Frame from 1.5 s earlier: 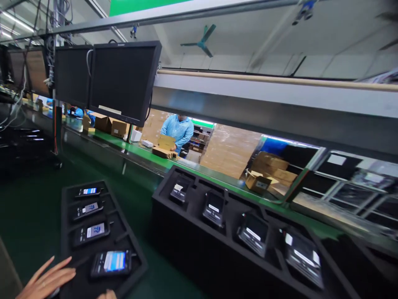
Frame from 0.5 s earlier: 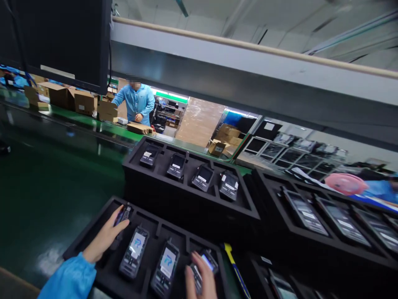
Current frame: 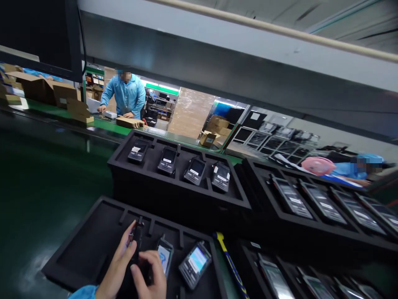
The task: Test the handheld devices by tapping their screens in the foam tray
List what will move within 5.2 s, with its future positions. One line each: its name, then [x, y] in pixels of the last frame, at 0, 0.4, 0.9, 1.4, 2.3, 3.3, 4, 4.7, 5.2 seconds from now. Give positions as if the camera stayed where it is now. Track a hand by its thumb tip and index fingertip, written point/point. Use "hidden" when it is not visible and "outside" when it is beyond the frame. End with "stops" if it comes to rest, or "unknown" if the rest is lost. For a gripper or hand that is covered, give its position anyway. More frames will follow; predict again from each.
black handheld device: [135, 243] [131, 253] [132, 264] [132, 266] [131, 268] [111, 244] [92, 240] stops
black handheld device: [138, 237] [138, 237] [138, 237] [138, 237] [138, 237] [138, 237] [135, 247] [137, 272] [136, 271]
left hand: [133, 235]/[133, 222] [130, 238]/[124, 223] [131, 256]/[119, 231] [132, 256]/[118, 232] [138, 277]/[126, 235] [120, 248]/[112, 212] [140, 243]/[137, 219] [142, 263]/[134, 235] [139, 264]/[130, 236]
right hand: [135, 265]/[137, 256] [138, 275]/[140, 247] [138, 288]/[137, 256] [142, 289]/[135, 261] outside/[138, 265] [155, 279]/[154, 254] [167, 271]/[165, 260] outside/[148, 279] unknown

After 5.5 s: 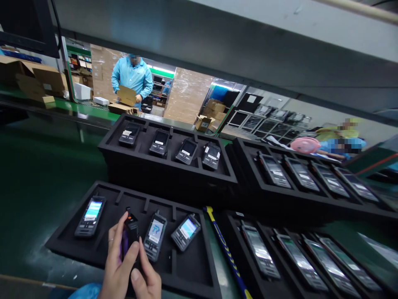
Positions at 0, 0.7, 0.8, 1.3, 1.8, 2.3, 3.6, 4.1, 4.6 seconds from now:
black handheld device: [130, 238] [129, 237] [129, 237] [131, 236] [132, 226] [123, 223] stops
black handheld device: [154, 237] [154, 237] [154, 237] [154, 237] [154, 237] [159, 230] [144, 243] [138, 240] [137, 241]
left hand: [133, 236]/[124, 214] [129, 228]/[122, 210] [131, 229]/[122, 211] [133, 229]/[125, 211] [138, 218]/[132, 201] [159, 230]/[158, 215] [142, 239]/[132, 215] [137, 233]/[127, 213] [138, 232]/[127, 213]
right hand: [136, 271]/[137, 239] [142, 262]/[136, 236] [138, 266]/[137, 236] [138, 262]/[141, 236] [159, 251]/[162, 231] [157, 250]/[163, 232] [147, 268]/[148, 239] [144, 272]/[146, 238] [147, 259]/[144, 237]

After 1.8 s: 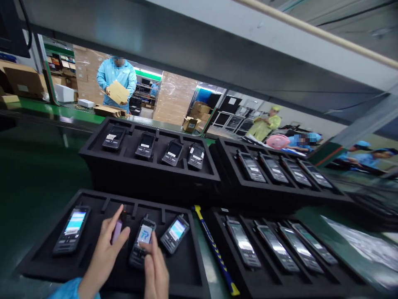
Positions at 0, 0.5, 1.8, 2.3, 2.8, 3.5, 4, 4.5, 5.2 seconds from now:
black handheld device: [118, 233] [109, 231] stops
black handheld device: [142, 243] [146, 235] [128, 252] [122, 250] [121, 250] [149, 233] [145, 238] stops
black handheld device: [175, 234] [175, 234] [175, 234] [175, 234] [175, 234] [175, 234] [170, 233] [130, 247] [125, 258]
left hand: [124, 225]/[118, 207] [147, 235]/[146, 219] [127, 247]/[117, 222] [122, 241]/[112, 221] [122, 241]/[112, 221] [155, 231]/[149, 211] [154, 233]/[151, 214] [131, 236]/[127, 215] [130, 243]/[119, 221]
right hand: [146, 257]/[150, 235] [145, 256]/[151, 236] [132, 277]/[134, 246] [128, 283]/[131, 245] [131, 268]/[130, 245] [176, 238]/[188, 228] [173, 236]/[185, 226] outside/[134, 283] [134, 284]/[137, 246]

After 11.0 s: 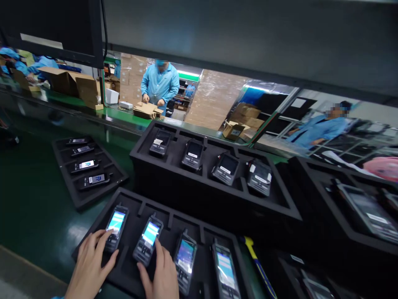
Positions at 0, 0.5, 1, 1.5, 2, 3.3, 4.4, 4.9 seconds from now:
left hand: [114, 250]/[112, 232] [107, 260]/[116, 242] [109, 258]/[115, 247] [109, 257]/[111, 246] [121, 238]/[117, 218] [115, 242]/[115, 230] [147, 252]/[145, 230] [174, 284]/[179, 264]

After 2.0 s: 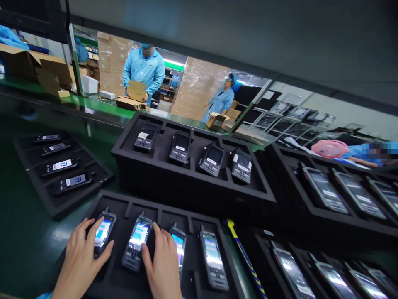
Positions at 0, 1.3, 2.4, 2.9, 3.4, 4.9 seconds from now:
left hand: [108, 242]/[102, 221] [101, 248]/[100, 234] [137, 252]/[133, 230] [165, 276]/[170, 257] [169, 281]/[177, 255] [162, 284]/[166, 253]
right hand: [146, 245]/[154, 226] [148, 248]/[142, 238] outside/[224, 291] [228, 295]/[221, 298] [228, 296]/outside [226, 293]/[219, 271]

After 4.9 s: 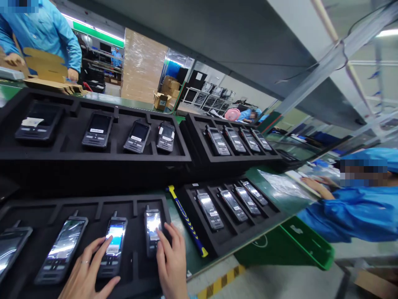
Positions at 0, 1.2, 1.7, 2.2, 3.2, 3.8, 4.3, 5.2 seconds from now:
left hand: [110, 270]/[110, 240] [109, 264]/[109, 236] [109, 264]/[109, 236] [107, 269]/[110, 236] [112, 270]/[112, 249] [111, 274]/[116, 256] stops
right hand: [160, 245]/[154, 231] [119, 262]/[114, 255] [121, 261]/[115, 254] [127, 238]/[121, 225] [129, 241]/[122, 228] [130, 240]/[123, 228] [132, 239]/[125, 225] [126, 237]/[119, 226]

